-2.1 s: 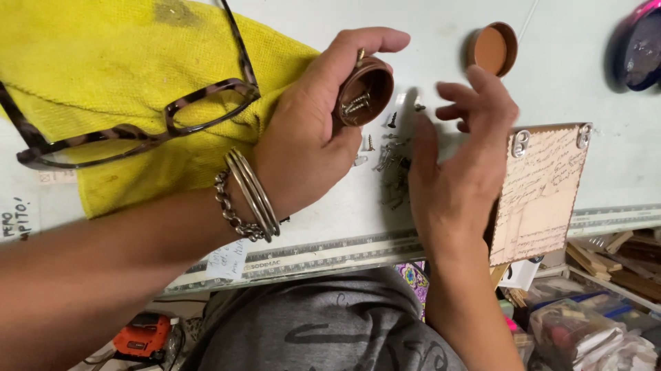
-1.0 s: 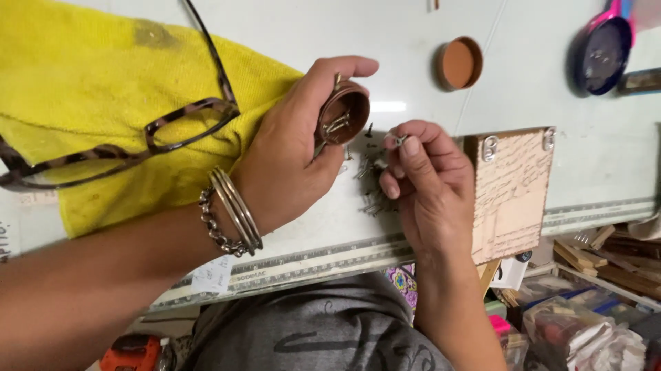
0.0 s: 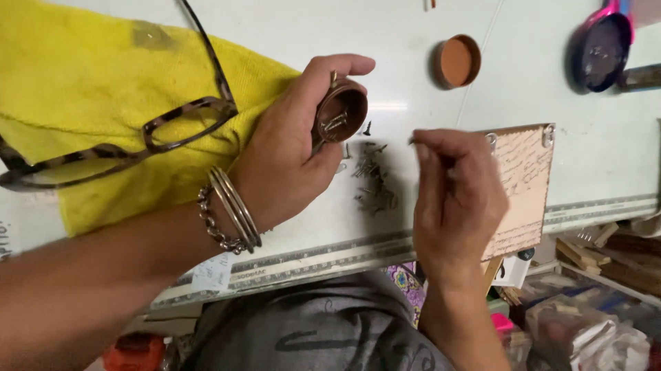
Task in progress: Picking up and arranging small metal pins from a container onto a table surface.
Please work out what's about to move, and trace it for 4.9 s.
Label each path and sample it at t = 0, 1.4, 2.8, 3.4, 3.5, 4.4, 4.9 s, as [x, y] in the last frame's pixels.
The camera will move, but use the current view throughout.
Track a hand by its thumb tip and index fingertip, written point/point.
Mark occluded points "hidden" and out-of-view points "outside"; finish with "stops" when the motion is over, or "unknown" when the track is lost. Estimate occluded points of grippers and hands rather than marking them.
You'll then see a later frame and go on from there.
right hand: [431, 142]/[422, 140] [399, 170]/[398, 166] [419, 190]/[403, 191] [423, 216]/[395, 214] [429, 209]/[396, 204] [383, 189]/[378, 187] [384, 189]/[381, 186]

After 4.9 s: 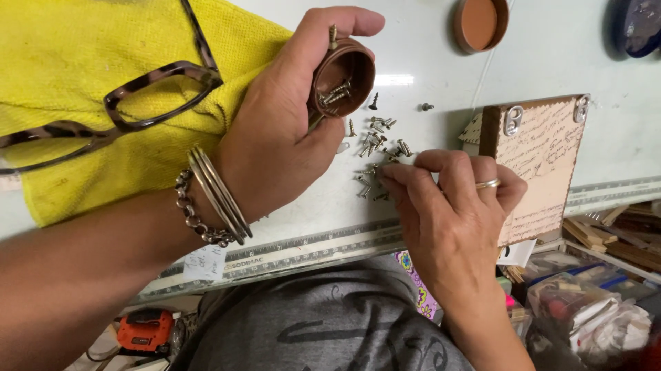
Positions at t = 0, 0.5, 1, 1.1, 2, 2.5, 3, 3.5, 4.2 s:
round brown container of screws: [344, 80] [343, 80] [345, 79] [345, 80] [349, 78] [367, 119] [346, 80] [344, 81] [348, 89]
thin metal screw: hidden hidden [411, 209] [411, 209] [411, 209] [432, 148] [349, 82] [347, 83] [349, 91]
brass-tinted screw: [424, 158] [424, 158] [424, 158] [424, 158] [424, 158] [424, 158] [424, 158] [418, 141] [404, 103]
left hand: [321, 119]/[376, 26] [320, 121]/[375, 28] [321, 125]/[377, 27] [324, 119]/[376, 29] [332, 117]/[378, 27] [351, 156]/[401, 87] [343, 116]/[377, 33] [341, 115]/[373, 33] [334, 134]/[380, 44]
right hand: [393, 171]/[390, 167] [392, 172]/[396, 172] [424, 124]/[442, 132] [432, 122]/[439, 120] [436, 205]/[428, 208] [436, 145]/[453, 152] [419, 162]/[445, 136] [399, 152]/[406, 137] [407, 93]/[423, 99]

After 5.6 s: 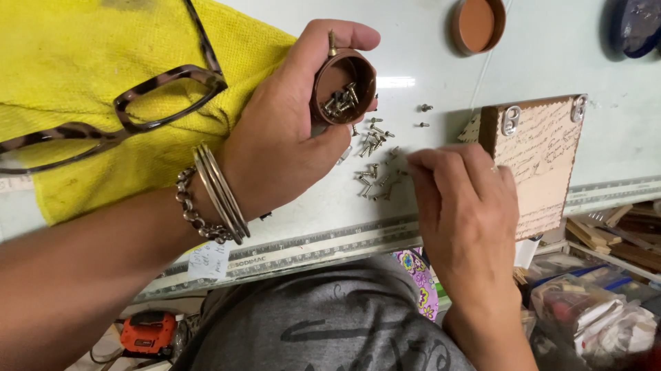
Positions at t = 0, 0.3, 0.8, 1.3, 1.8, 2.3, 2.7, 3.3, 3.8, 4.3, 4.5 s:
stubby dark grey screw: [426, 107] [426, 107] [426, 107] [426, 107] [426, 107] [426, 107] [426, 107] [426, 107] [426, 106] [425, 125] [430, 140]
small silver screw: hidden hidden hidden hidden hidden [392, 142] [413, 134] [419, 129] stops
right hand: [417, 165]/[414, 157] [418, 194]/[421, 189] [379, 203]/[399, 163] [382, 206]/[388, 179] [387, 197]/[397, 178] [406, 149]/[402, 139] [423, 142]/[427, 136] [465, 116]/[474, 115] [446, 104]/[435, 107] [439, 124]/[443, 129] [445, 146]/[446, 143]

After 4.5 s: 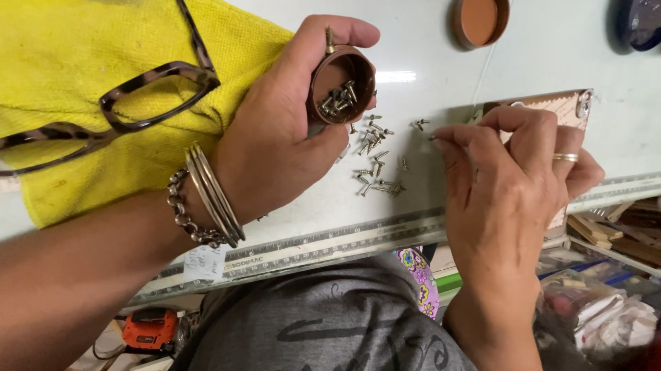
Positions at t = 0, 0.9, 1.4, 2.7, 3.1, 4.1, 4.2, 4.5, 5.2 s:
stubby dark grey screw: [431, 137] [412, 140] [435, 143] hidden hidden hidden hidden hidden hidden
long silver screw: hidden hidden hidden [384, 189] [384, 189] [408, 179] [434, 166] [345, 84] [337, 79]
left hand: [336, 124]/[372, 49] [335, 123]/[372, 46] [332, 129]/[373, 49] [348, 117]/[372, 42] [344, 116]/[373, 41] [342, 120]/[372, 46] [348, 117]/[374, 46] [335, 126]/[375, 38] [345, 115]/[370, 34]
right hand: [446, 143]/[447, 141] [436, 146]/[445, 149] [443, 139]/[452, 141] [419, 211]/[441, 192] [401, 211]/[416, 185] [420, 188]/[428, 179] [446, 165]/[456, 167] [409, 87]/[419, 75] [392, 111]/[384, 104]

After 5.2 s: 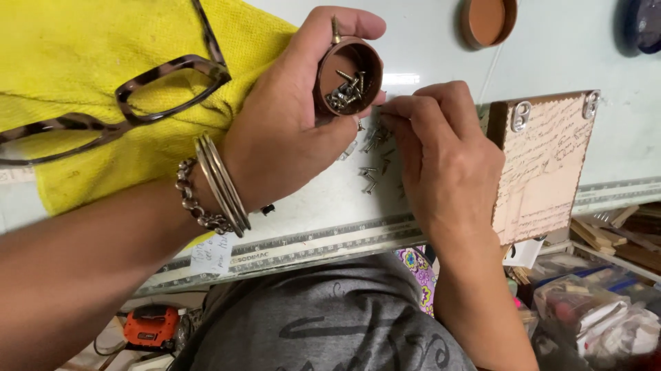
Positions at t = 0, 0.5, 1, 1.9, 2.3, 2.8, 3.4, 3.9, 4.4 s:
round brown container of screws: [349, 77] [348, 79] [352, 84] [321, 47] [331, 55] [344, 71] [344, 73] [345, 71] [329, 50]
long silver screw: [345, 76] [347, 79] [349, 83] [316, 48] hidden hidden hidden hidden hidden
left hand: [352, 112]/[379, 33] [383, 116]/[381, 33] [380, 123]/[383, 50] [342, 87]/[337, 1] [351, 89]/[350, 7] [346, 112]/[365, 32] [346, 107]/[365, 34] [353, 110]/[366, 31] [348, 81]/[345, 5]
right hand: [398, 110]/[390, 103] [409, 127]/[406, 128] [435, 113]/[435, 112] [340, 140]/[330, 121] [395, 111]/[382, 100] [410, 96]/[411, 84] [385, 138]/[379, 126] [406, 75]/[398, 40] [364, 126]/[349, 112]

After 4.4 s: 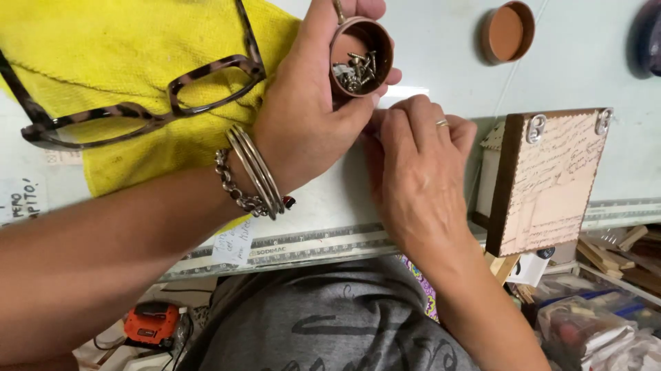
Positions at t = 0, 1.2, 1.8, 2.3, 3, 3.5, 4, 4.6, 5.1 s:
round brown container of screws: [362, 58] [374, 78] [383, 97] [384, 95] [387, 106] stops
left hand: [376, 88]/[381, 18] [394, 100]/[394, 39] [372, 131]/[406, 60] [378, 127]/[405, 64] [375, 134]/[407, 73] [374, 133]/[408, 71] [378, 136]/[408, 76] [375, 137]/[405, 74] [380, 136]/[406, 77]
right hand: [387, 131]/[374, 117] [411, 118]/[401, 120] [422, 109]/[428, 81] [415, 200]/[431, 181] [438, 133]/[460, 131] [403, 182]/[405, 157] [422, 173]/[416, 164] [410, 195]/[455, 149] [427, 184]/[438, 173]

